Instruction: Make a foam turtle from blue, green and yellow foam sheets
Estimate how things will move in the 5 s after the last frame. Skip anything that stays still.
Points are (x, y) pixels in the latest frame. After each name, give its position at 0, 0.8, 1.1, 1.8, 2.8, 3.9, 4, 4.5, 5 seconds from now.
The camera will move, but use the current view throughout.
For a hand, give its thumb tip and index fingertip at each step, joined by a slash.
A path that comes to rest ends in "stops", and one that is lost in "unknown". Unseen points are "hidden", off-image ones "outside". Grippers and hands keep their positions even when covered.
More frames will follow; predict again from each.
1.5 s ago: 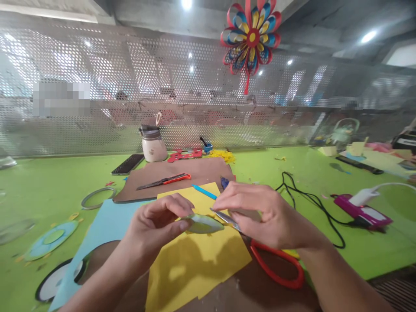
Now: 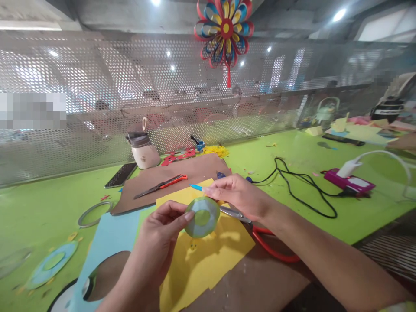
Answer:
left hand: (197, 213)/(188, 213) (196, 215)/(186, 215) (190, 219)/(185, 222) (188, 230)/(187, 231) (188, 224)/(185, 225) (193, 212)/(186, 211) (195, 211)/(187, 212) stops
right hand: (203, 192)/(208, 207) (210, 187)/(207, 202) (214, 202)/(205, 215) (220, 215)/(207, 223) (217, 207)/(208, 217) (212, 188)/(207, 202) (211, 191)/(208, 203) (212, 192)/(214, 207) (209, 190)/(206, 201)

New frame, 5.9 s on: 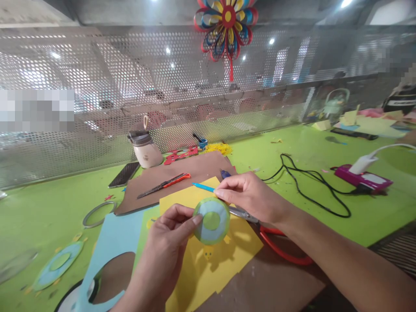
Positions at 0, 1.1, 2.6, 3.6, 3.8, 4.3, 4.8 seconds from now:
left hand: (203, 215)/(196, 218) (201, 213)/(195, 217) (200, 213)/(194, 217) (201, 214)/(194, 208) (201, 214)/(194, 207) (202, 214)/(194, 206) (198, 211)/(191, 202)
right hand: (216, 193)/(214, 203) (214, 203)/(212, 203) (215, 184)/(217, 204) (212, 204)/(215, 207) (210, 202)/(216, 208) (210, 201)/(214, 207) (213, 180)/(215, 202)

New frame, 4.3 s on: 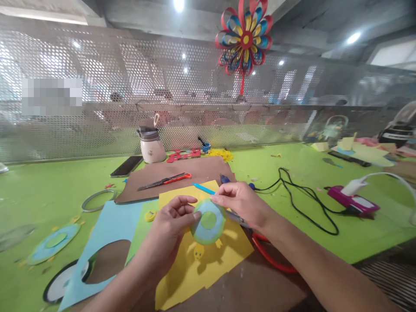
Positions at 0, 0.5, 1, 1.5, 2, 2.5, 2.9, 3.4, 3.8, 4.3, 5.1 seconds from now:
blue, green and yellow foam turtle: (207, 221) (203, 218) (206, 218) (201, 223) (199, 248) (203, 188) (195, 194) (195, 200) (195, 200) (199, 205) (198, 204)
left hand: (203, 209)/(195, 202) (199, 207)/(192, 198) (203, 209)/(197, 200) (196, 213)/(194, 193) (204, 235)/(212, 198) (183, 187)/(188, 190) (191, 197)/(196, 194) (191, 200)/(194, 201) (190, 199)/(194, 201) (194, 205)/(195, 206) (194, 204)/(196, 205)
right hand: (211, 199)/(214, 205) (217, 180)/(215, 200) (208, 200)/(212, 207) (217, 182)/(211, 198) (201, 236)/(210, 236) (213, 190)/(214, 192) (214, 188)/(209, 194) (205, 203)/(203, 211) (204, 209)/(202, 215) (200, 220)/(198, 220) (201, 221)/(199, 222)

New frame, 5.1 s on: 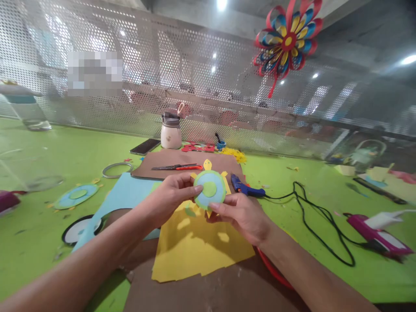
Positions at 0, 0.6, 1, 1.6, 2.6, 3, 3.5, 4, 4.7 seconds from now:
blue, green and yellow foam turtle: (209, 190) (207, 188) (209, 191) (210, 193) (206, 188) (208, 186) (207, 184) (192, 172) (185, 169)
left hand: (206, 188)/(207, 191) (205, 186)/(203, 187) (206, 189)/(206, 191) (210, 193)/(203, 196) (199, 179)/(205, 187) (204, 197)/(210, 187) (200, 185)/(199, 190) (185, 172)/(186, 177) (181, 168)/(180, 173)
right hand: (211, 206)/(207, 208) (222, 188)/(213, 195) (211, 204)/(206, 203) (209, 208)/(210, 214) (218, 191)/(218, 195) (218, 189)/(216, 192) (217, 188)/(213, 192) (217, 190)/(214, 196) (211, 194)/(214, 209)

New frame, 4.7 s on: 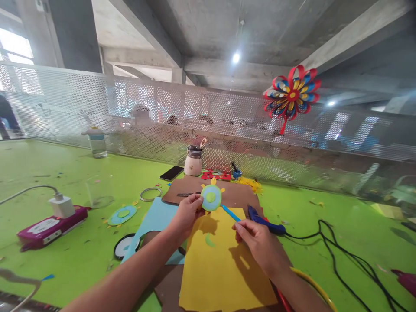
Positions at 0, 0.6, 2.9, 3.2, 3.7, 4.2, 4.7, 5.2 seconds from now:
blue, green and yellow foam turtle: (211, 198) (210, 196) hidden hidden hidden (123, 201) (227, 230) (204, 196)
left hand: (208, 197)/(206, 200) (206, 196)/(201, 198) (121, 203)/(116, 200) (118, 206)/(112, 204) (117, 204)/(111, 202) (117, 194)/(113, 193) (215, 234)/(213, 213) (200, 198)/(195, 187)
right hand: (234, 223)/(237, 239) (233, 224)/(237, 240) (232, 236)/(230, 244) (232, 237)/(230, 245) (232, 238)/(230, 247) (233, 235)/(231, 243) (246, 220)/(244, 222) (232, 236)/(231, 242)

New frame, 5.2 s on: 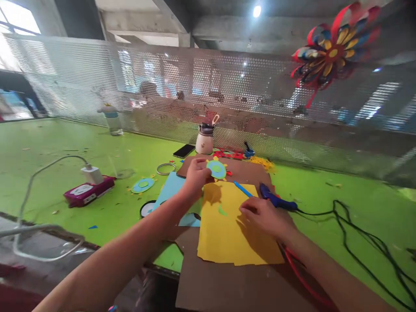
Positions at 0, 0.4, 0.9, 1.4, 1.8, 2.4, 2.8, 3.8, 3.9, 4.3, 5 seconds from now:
blue, green and yellow foam turtle: (216, 170) (212, 172) (214, 173) (226, 181) (224, 185) (222, 206) (223, 207) (223, 212) stops
green crescent foam scrap: (222, 211) (222, 213) (244, 207) (266, 201) (283, 196) hidden hidden hidden hidden hidden hidden
left hand: (213, 172)/(208, 161) (208, 174)/(203, 164) (209, 175)/(205, 165) (223, 184)/(218, 171) (221, 187)/(219, 175) (210, 189)/(211, 189) (219, 216)/(229, 192) (222, 222)/(231, 196) (223, 215)/(230, 194) (214, 185)/(211, 189) (210, 196)/(213, 201)
right hand: (243, 207)/(241, 212) (224, 216)/(228, 213) (234, 210)/(231, 213) (284, 190)/(286, 200) (283, 185)/(281, 192) (263, 197)/(261, 203) (261, 200)/(258, 205) (259, 205)/(257, 210) (258, 206)/(256, 211) (257, 207)/(256, 212) (260, 200)/(258, 205)

